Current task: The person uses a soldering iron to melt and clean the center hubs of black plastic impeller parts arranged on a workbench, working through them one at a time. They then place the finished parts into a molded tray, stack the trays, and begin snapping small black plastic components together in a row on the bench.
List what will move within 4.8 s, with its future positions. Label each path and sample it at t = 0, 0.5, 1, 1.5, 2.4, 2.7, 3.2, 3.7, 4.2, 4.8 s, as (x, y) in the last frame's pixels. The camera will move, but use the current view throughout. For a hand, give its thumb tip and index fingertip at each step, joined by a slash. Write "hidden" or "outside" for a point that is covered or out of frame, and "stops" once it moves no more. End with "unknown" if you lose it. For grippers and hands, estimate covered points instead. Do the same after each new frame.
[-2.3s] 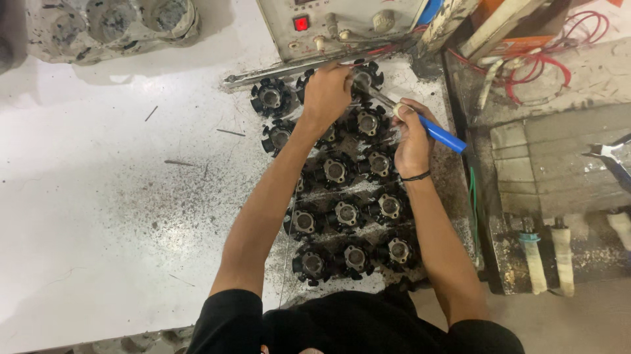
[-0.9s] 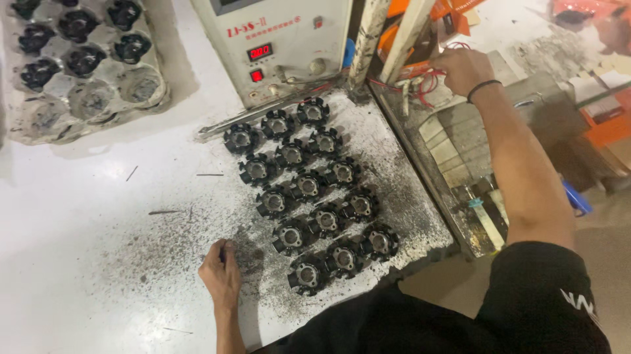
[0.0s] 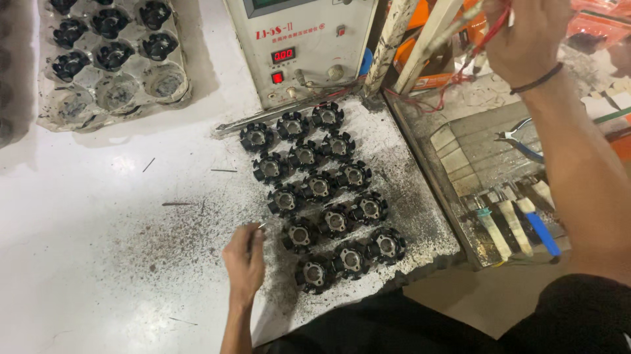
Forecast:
white test probes with red leads: (471, 22) (461, 214) (547, 204) (432, 252) (407, 250) (409, 248) (409, 229) (393, 209) (375, 177) (358, 136)
small thin metal pick: (256, 231) (444, 258) (305, 252) hidden hidden hidden hidden hidden hidden hidden
left hand: (258, 232)/(263, 229) (441, 262)/(447, 259) (298, 256)/(310, 252) (208, 257)/(209, 254) (215, 257)/(217, 250) stops
right hand: (492, 14)/(497, 8) (475, 189)/(477, 182) (539, 181)/(539, 175) (418, 246)/(418, 242) (400, 249)/(401, 241) (400, 246)/(401, 239) (398, 225)/(401, 218) (385, 206)/(386, 199) (368, 172)/(369, 167) (349, 134)/(352, 130)

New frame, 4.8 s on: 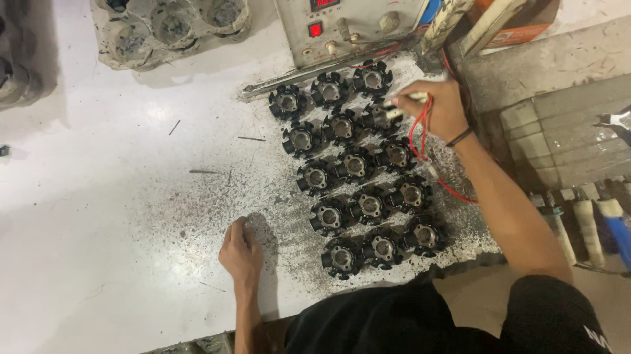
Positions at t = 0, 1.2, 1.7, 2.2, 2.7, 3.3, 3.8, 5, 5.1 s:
white test probes with red leads: (406, 104) (366, 110) (371, 121) (380, 160) (391, 188) (405, 234) (408, 256) (341, 178) (336, 174)
right hand: (396, 102)/(400, 97) (354, 105)/(356, 101) (359, 119)/(363, 113) (367, 153)/(370, 147) (379, 185)/(380, 180) (397, 231)/(396, 224) (399, 256)/(402, 251) (332, 180)/(334, 173) (326, 174)/(329, 168)

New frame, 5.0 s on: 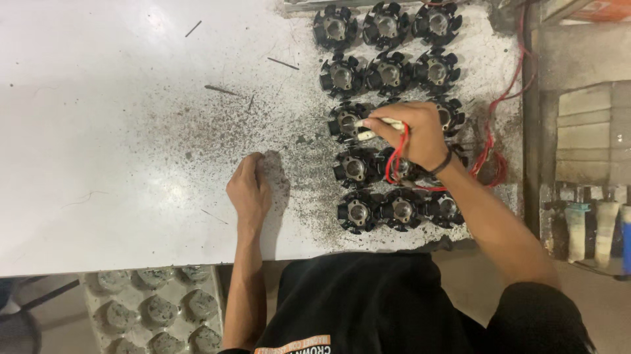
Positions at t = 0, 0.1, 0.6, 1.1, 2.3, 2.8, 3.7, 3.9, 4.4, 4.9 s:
white test probes with red leads: (379, 128) (373, 123) (369, 73) (361, 19) outside hidden hidden hidden hidden hidden
clear molded plastic tray: (156, 313) (156, 313) (156, 313) (156, 313) (156, 313) (156, 313) (156, 313) (156, 313) (159, 329) (153, 345)
black round impeller part: (334, 29) (334, 29) (334, 29) (334, 29) (334, 29) (334, 29) (320, 24) (328, 21) (334, 61) (334, 107)
black round impeller part: (348, 123) (348, 123) (348, 123) (348, 123) (348, 123) (348, 123) (348, 123) (348, 123) (348, 123) (338, 110)
left hand: (258, 164)/(260, 156) (258, 163)/(261, 156) (259, 162)/(262, 157) (259, 161)/(261, 156) (251, 166)/(252, 156) (269, 220)/(262, 201) (214, 226)/(221, 221) (214, 229)/(218, 228) (219, 250)/(196, 253) (168, 283)/(179, 282)
right hand: (369, 128)/(372, 121) (363, 121)/(367, 115) (358, 68)/(362, 61) (349, 18)/(354, 12) outside (276, 212)/(271, 208) (304, 52)/(317, 5) (318, 46)/outside (325, 91)/(344, 67) (339, 133)/(353, 95)

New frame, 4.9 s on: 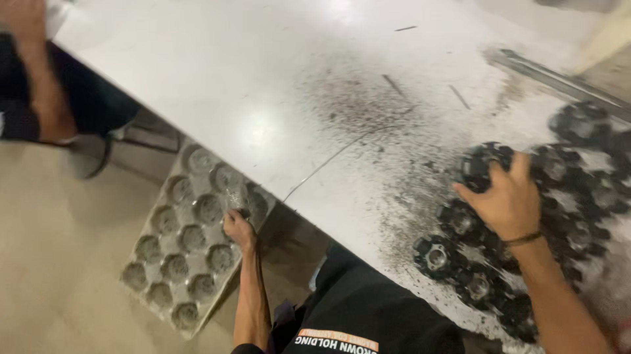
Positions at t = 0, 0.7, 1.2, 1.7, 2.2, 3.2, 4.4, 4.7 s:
clear molded plastic tray: (192, 238) (266, 132) (342, 129) stops
black round impeller part: (488, 165) (509, 119) (424, 122) (395, 27) stops
black round impeller part: hidden (479, 133) (419, 147) (408, 100) (423, 70) stops
black round impeller part: (480, 168) (476, 147) (423, 164) (448, 132) (470, 102) stops
black round impeller part: (461, 220) (461, 220) (461, 220) (461, 220) (461, 220) (455, 179) (341, 123) (343, 127)
black round impeller part: (435, 259) (435, 259) (447, 258) (427, 152) (346, 65) (355, 59) stops
black round impeller part: (582, 125) (582, 125) (582, 125) (582, 125) (584, 113) (522, 179) (387, 94) (387, 94)
black round impeller part: (554, 165) (554, 165) (554, 165) (554, 165) (554, 165) (519, 195) (375, 166) (375, 167)
black round impeller part: (530, 208) (530, 208) (530, 208) hidden hidden hidden hidden (428, 136)
left hand: (231, 202)/(237, 208) (385, 174)/(391, 160) (444, 285)/(455, 246) (418, 178)/(410, 158) (368, 88)/(345, 67) (440, 202)/(451, 182) (335, 130)/(316, 95) (429, 167)/(436, 133)
right hand: (456, 188)/(493, 167) (463, 149)/(481, 133) (404, 155)/(426, 127) (408, 85)/(411, 63) (545, 120)/(583, 117) (501, 200)/(526, 175) (393, 155)/(394, 135) (583, 149)/outside

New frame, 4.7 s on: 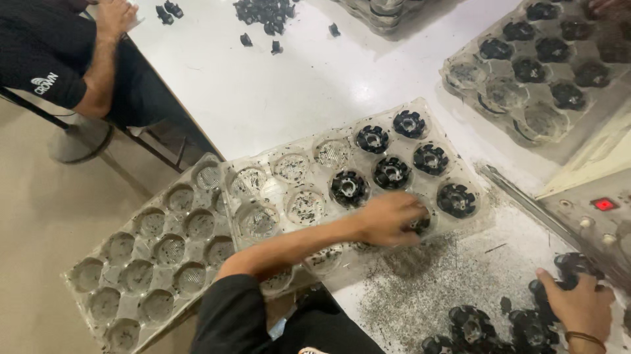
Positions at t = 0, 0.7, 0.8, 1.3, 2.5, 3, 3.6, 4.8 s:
black round impeller part: (471, 326) (474, 325) (474, 350) (411, 214) (342, 156) stops
black round impeller part: (439, 347) (439, 347) hidden hidden (296, 169) (302, 168) (312, 172) (312, 172)
black round impeller part: (577, 270) (548, 323) (531, 324) (535, 303) (270, 220) (278, 224) hidden (280, 223)
black round impeller part: hidden hidden hidden hidden outside outside outside (263, 181)
black round impeller part: outside outside outside outside outside outside outside (303, 265)
left hand: (416, 243)/(426, 217) (446, 348)/(468, 342) outside (404, 235)/(403, 217) (295, 171)/(289, 172) (308, 185)/(288, 177) (358, 202)/(350, 191) (268, 191)/(257, 184)
right hand: (537, 268)/(586, 272) (511, 321)/(549, 325) (502, 338)/(513, 325) (500, 305)/(536, 306) (266, 245)/(275, 224) (278, 250)/(279, 231) outside/(497, 338) (291, 289)/(290, 252)

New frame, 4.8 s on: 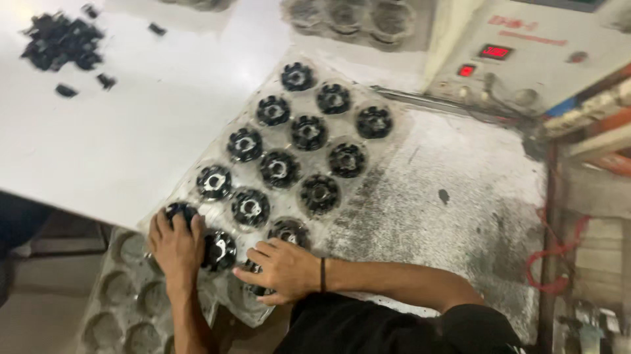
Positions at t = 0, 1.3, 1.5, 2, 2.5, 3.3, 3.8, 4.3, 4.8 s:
clear molded plastic tray: (279, 168) (284, 169) (285, 170) (282, 159) (276, 144) (284, 161) (290, 6) (314, 13) outside
black round impeller part: (297, 77) (304, 76) (303, 75) (291, 67) (282, 55) (291, 63) outside outside outside
black round impeller part: (333, 98) (340, 97) (340, 98) (329, 84) (319, 70) (317, 54) outside outside outside
black round impeller part: (374, 122) (382, 121) (380, 122) (370, 97) (359, 86) (358, 41) outside (417, 9) outside
black round impeller part: (279, 168) (285, 169) (286, 170) (282, 159) (276, 144) (284, 161) (290, 5) (314, 14) outside
black round impeller part: (273, 110) (277, 109) (278, 109) (269, 101) (262, 89) (276, 110) outside outside outside
black round impeller part: (309, 132) (314, 132) (314, 132) (307, 119) (299, 106) (310, 113) outside outside outside
black round impeller part: (319, 194) (324, 196) (324, 199) (325, 183) (318, 166) (328, 174) (327, 41) (335, 54) (377, 17)
black round impeller part: (347, 160) (352, 158) (352, 158) (349, 143) (340, 126) (349, 116) outside (376, 29) outside
black round impeller part: (245, 145) (247, 143) (247, 144) (243, 137) (238, 124) (249, 146) outside outside outside
black round impeller part: (214, 182) (212, 180) (212, 180) (213, 175) (211, 160) (197, 173) outside outside outside
black round impeller part: (217, 250) (215, 251) (215, 250) (214, 243) (222, 228) (158, 241) (173, 20) (219, 20) outside
black round impeller part: (250, 207) (254, 207) (253, 208) (254, 198) (251, 182) (239, 196) (245, 20) (277, 27) outside
black round impeller part: (289, 234) (287, 238) (286, 238) (292, 224) (290, 205) (287, 230) (279, 68) (295, 63) (348, 29)
black round impeller part: (180, 219) (179, 222) (179, 223) (179, 219) (180, 202) (123, 199) outside outside outside
black round impeller part: (256, 276) (257, 283) (257, 283) (256, 267) (265, 252) (225, 293) (216, 87) (250, 59) (318, 28)
left hand: (194, 224)/(179, 223) (217, 258)/(203, 253) (216, 259)/(202, 252) (215, 249)/(204, 242) (221, 236)/(215, 231) (153, 244)/(147, 231) (166, 21)/(161, 9) (219, 24)/(219, 24) outside/(261, 2)
right hand: (266, 299)/(243, 269) (329, 179)/(336, 142) (331, 212)/(329, 183) (370, 106)/(381, 85) (357, 96)/(381, 85) (364, 31)/(362, 5) outside (396, 11)/outside outside

